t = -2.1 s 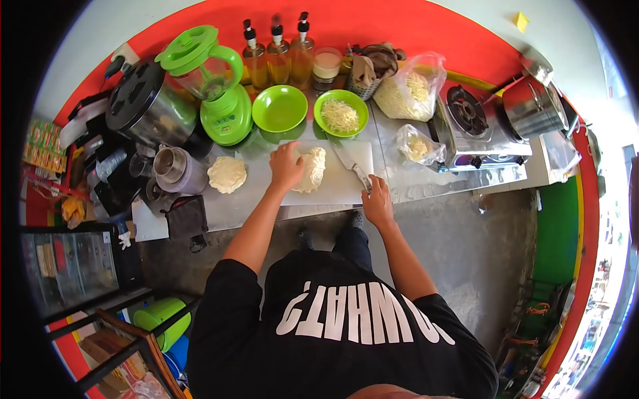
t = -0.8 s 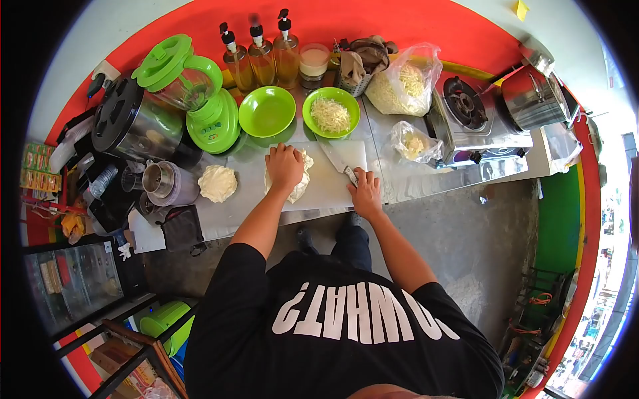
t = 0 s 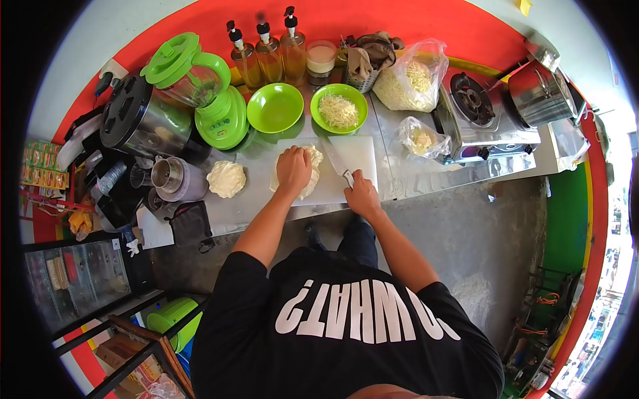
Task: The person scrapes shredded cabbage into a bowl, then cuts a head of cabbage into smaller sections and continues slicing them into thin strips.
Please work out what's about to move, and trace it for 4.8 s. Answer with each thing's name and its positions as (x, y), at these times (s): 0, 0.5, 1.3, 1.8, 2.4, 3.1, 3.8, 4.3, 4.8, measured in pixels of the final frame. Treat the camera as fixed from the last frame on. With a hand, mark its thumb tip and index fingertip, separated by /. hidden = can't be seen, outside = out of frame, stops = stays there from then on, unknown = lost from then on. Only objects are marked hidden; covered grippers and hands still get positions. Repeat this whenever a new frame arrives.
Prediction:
kitchen knife: (341, 169) (330, 164) (320, 169) (322, 176) (321, 182) (321, 171) (317, 165) (317, 169) (332, 176)
left hand: (307, 153)/(303, 156) (306, 180)/(307, 171) (311, 171)/(311, 166) (312, 172)/(312, 166) (310, 170)/(311, 165) (312, 167)/(311, 162) (311, 167)/(310, 162) (311, 170)/(311, 166) (306, 164)/(306, 157)
right hand: (350, 188)/(355, 180) (337, 184)/(345, 182) (325, 194)/(335, 195) (329, 205)/(339, 207) (323, 206)/(335, 208) (330, 197)/(339, 195) (329, 193)/(333, 189) (329, 195)/(333, 192) (336, 199)/(347, 198)

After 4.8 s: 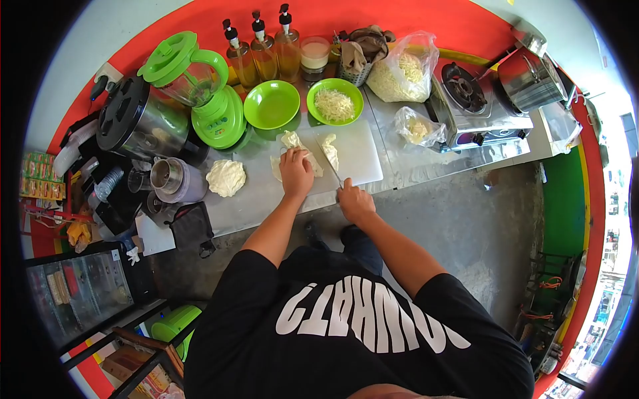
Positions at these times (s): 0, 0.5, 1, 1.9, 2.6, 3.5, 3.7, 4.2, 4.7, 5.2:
kitchen knife: (332, 168) (314, 165) (310, 166) (312, 173) (312, 175) (317, 171) (314, 174) (319, 177) (316, 170) (323, 172)
left hand: (306, 158)/(305, 151) (303, 165)/(301, 155) (300, 163)/(301, 155) (301, 166)/(300, 160) (302, 166)/(300, 160) (303, 167)/(302, 159) (303, 167)/(301, 159) (302, 167)/(298, 158) (300, 171)/(301, 162) (304, 174)/(303, 161)
right hand: (338, 190)/(348, 189) (320, 186)/(331, 187) (317, 188)/(328, 191) (322, 196)/(331, 196) (329, 202)/(333, 199) (338, 200)/(341, 193) (334, 203)/(337, 199) (338, 202)/(343, 197) (334, 193)/(336, 191) (336, 199)/(346, 195)

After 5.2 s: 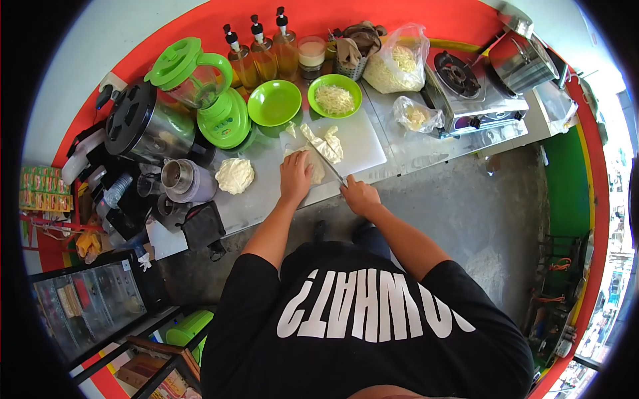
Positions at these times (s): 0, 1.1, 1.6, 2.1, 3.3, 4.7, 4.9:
kitchen knife: (329, 164) (313, 171) (315, 172) (315, 160) (308, 167) (371, 141) (369, 144)
left hand: (310, 166)/(308, 153) (305, 169)/(302, 159) (306, 169)/(303, 160) (302, 171)/(301, 159) (303, 173)/(301, 163) (310, 155)/(341, 132) (313, 160)/(342, 138)
right hand: (343, 188)/(352, 184) (327, 196)/(330, 194) (325, 194)/(333, 193) (328, 183)/(338, 181) (316, 184)/(325, 182) (385, 155)/(390, 154) (384, 157)/(389, 154)

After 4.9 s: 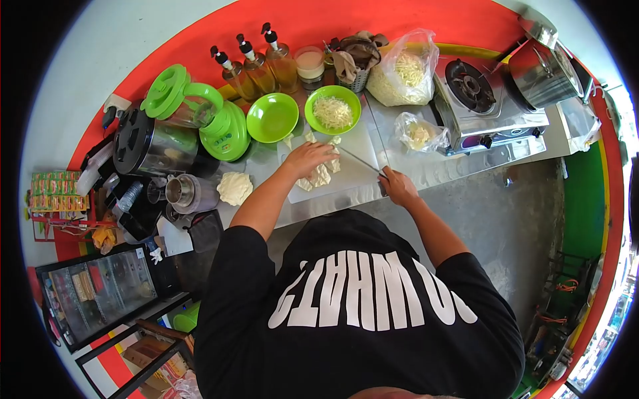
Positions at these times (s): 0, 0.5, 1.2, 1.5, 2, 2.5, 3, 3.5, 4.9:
kitchen knife: (365, 164) (364, 160) (325, 171) (312, 172) (314, 165) (315, 165) (323, 164) (345, 164) (326, 172)
bunch of wide cabbage strips: (318, 163) (314, 161) (234, 175) (229, 186) stops
left hand: (308, 177)/(338, 157) (322, 165)/(331, 157) (236, 176)/(228, 168) (232, 186)/(223, 177) (228, 188)/(222, 175) (234, 193)/(215, 176) (288, 168)/(288, 148) (306, 172)/(308, 163) (312, 179)/(316, 167)
right hand: (380, 178)/(386, 175) (381, 175)/(388, 172) (347, 180)/(351, 175) (333, 182)/(338, 177) (330, 179)/(338, 174) (330, 178)/(339, 175) (338, 179)/(346, 178) (361, 183)/(365, 181) (347, 192)/(348, 189)

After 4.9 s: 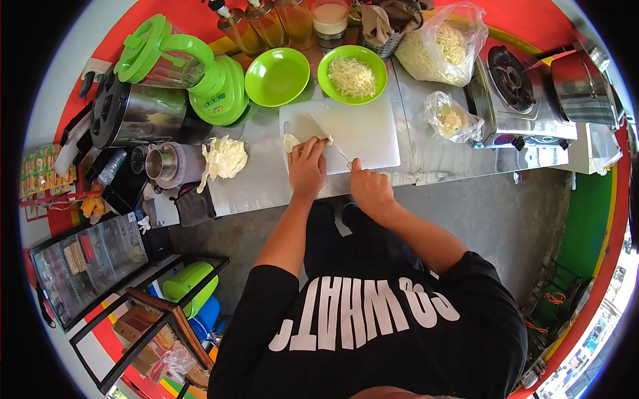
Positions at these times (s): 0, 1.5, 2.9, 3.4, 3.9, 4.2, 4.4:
kitchen knife: (336, 148) (326, 136) (325, 141) (323, 138) (320, 132) stops
right hand: (358, 175)/(361, 172) (350, 179)/(351, 160) (343, 173)/(346, 161) (342, 171)/(344, 159) (337, 166)/(340, 154) stops

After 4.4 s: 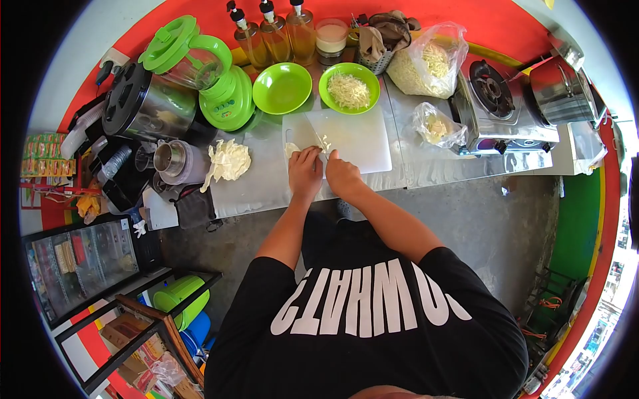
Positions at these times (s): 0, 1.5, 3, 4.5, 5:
kitchen knife: (319, 141) (319, 141) (320, 142) (314, 141) (332, 146)
left hand: (317, 157)/(320, 151) (317, 154)/(317, 150) (308, 173)/(318, 154) (312, 154)/(312, 152) (312, 155)/(313, 155)
right hand: (334, 173)/(337, 161) (331, 171)/(335, 160) (331, 175)/(335, 164) (329, 175)/(333, 164) (351, 178)/(353, 168)

